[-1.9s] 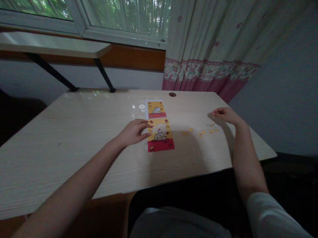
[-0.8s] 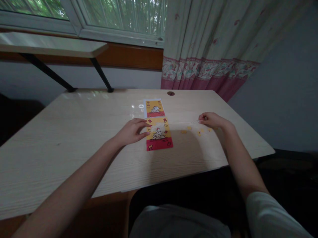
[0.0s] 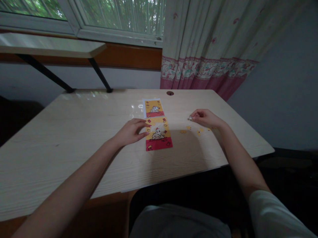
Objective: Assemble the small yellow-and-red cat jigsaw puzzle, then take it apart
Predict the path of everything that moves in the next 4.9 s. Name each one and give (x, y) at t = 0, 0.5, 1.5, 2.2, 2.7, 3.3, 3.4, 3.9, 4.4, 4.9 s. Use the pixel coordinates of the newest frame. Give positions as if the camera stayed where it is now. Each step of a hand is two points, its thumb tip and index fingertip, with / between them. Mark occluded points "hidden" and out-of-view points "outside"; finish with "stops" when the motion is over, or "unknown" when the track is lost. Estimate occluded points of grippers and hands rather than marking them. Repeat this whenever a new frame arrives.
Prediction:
white puzzle piece with black markings: (191, 119) (179, 120) (160, 130) stops
white puzzle piece with black outline: (212, 123) (212, 123) (212, 123) (212, 123) (212, 123) (212, 123) (212, 123) (212, 122) (195, 122) (164, 123)
left hand: (148, 134)/(149, 127) (148, 134)/(150, 127) (153, 138)/(156, 134) (155, 140)/(160, 132) (157, 139)/(160, 133) (156, 137)/(159, 130) (154, 135)/(157, 127) (148, 134)/(147, 120) (149, 136)/(147, 121) (156, 132)/(157, 128)
right hand: (192, 119)/(192, 118) (181, 119)/(181, 117) (165, 127)/(161, 130) (169, 125)/(167, 126) (168, 130)/(165, 131) (177, 125)/(173, 127) (188, 122)/(184, 122) (211, 124)/(215, 125) unknown

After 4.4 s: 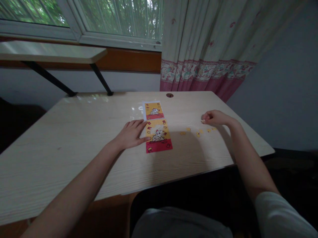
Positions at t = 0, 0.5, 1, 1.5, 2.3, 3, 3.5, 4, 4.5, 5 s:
white puzzle piece with black outline: (193, 124) (164, 125) (161, 127) (160, 127) (162, 131) (158, 132) (159, 129) (158, 128) (163, 125) (162, 131)
left hand: (149, 139)/(148, 123) (156, 134)/(157, 130) (157, 132)/(157, 127) (157, 130)/(157, 127) (151, 134)/(154, 131) (158, 134)/(153, 131) (158, 130)/(158, 127) (157, 130)/(156, 131) (155, 132)/(156, 127) (152, 135)/(154, 129)

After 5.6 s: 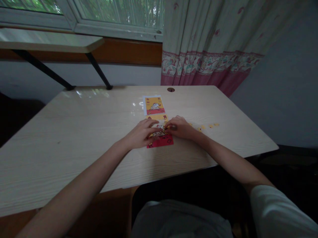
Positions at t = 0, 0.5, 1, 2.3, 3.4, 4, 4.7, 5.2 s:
yellow puzzle piece: hidden hidden hidden (190, 125) (181, 118) (155, 123) (156, 120) (154, 125)
left hand: (157, 138)/(161, 130) (158, 139)/(162, 131) (158, 138)/(163, 131) (149, 133)/(148, 118) (149, 131)/(148, 118) (153, 125)/(153, 127) (144, 119)/(145, 117) (144, 123)/(146, 121)
right hand: (166, 132)/(166, 128) (167, 130)/(166, 129) (167, 132)/(167, 131) (191, 117)/(190, 118) (183, 119)/(183, 117) (157, 125)/(155, 122) (158, 125)/(157, 119) (154, 129)/(154, 125)

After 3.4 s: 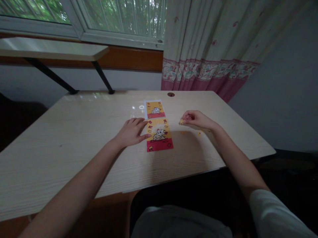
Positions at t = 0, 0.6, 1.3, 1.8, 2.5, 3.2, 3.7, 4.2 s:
yellow puzzle piece: (181, 122) (156, 127) (157, 125) (154, 129) (162, 123) (183, 124) stops
left hand: (150, 135)/(149, 122) (154, 129)/(154, 131) (145, 123)/(146, 121) (145, 127)/(147, 125) stops
right hand: (183, 123)/(183, 122) (157, 129)/(156, 126) (158, 129)/(158, 123) (155, 133)/(155, 129) (162, 127)/(163, 123) (211, 124)/(211, 122) (217, 131)/(218, 130) (212, 128)/(215, 128)

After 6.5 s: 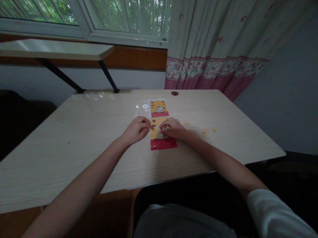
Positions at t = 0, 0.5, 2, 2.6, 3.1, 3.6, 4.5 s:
yellow puzzle piece: (187, 124) (187, 124) (187, 123) (175, 117) (161, 125) (163, 122) (167, 126)
left hand: (146, 129)/(154, 130) (148, 131)/(155, 132) (151, 133)/(161, 131) (150, 131)/(159, 129) (159, 128)/(159, 130) (157, 125)/(158, 126) (152, 127)/(150, 122)
right hand: (160, 131)/(160, 129) (163, 131)/(162, 130) (188, 126)/(187, 124) (175, 117)/(173, 115) (162, 127)/(161, 124) (166, 125)/(165, 122) (168, 128)/(167, 125)

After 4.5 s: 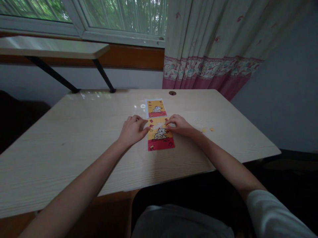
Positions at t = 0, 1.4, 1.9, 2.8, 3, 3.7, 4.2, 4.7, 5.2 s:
yellow puzzle piece with dark dot: (212, 129) (212, 129) (212, 129) (212, 129) (212, 129) (210, 128) (204, 128) (197, 124) (195, 127)
yellow puzzle piece with red dot: (203, 131) (203, 131) (203, 131) (203, 131) (203, 131) (203, 131) (202, 131) (195, 126) (193, 130)
right hand: (166, 128)/(165, 125) (165, 127)/(165, 126) (168, 125)/(166, 125) (203, 122)/(202, 122) (213, 128)/(213, 127) (209, 133)/(208, 129) (200, 133)/(202, 128) (194, 128)/(193, 124) (194, 131)/(192, 130)

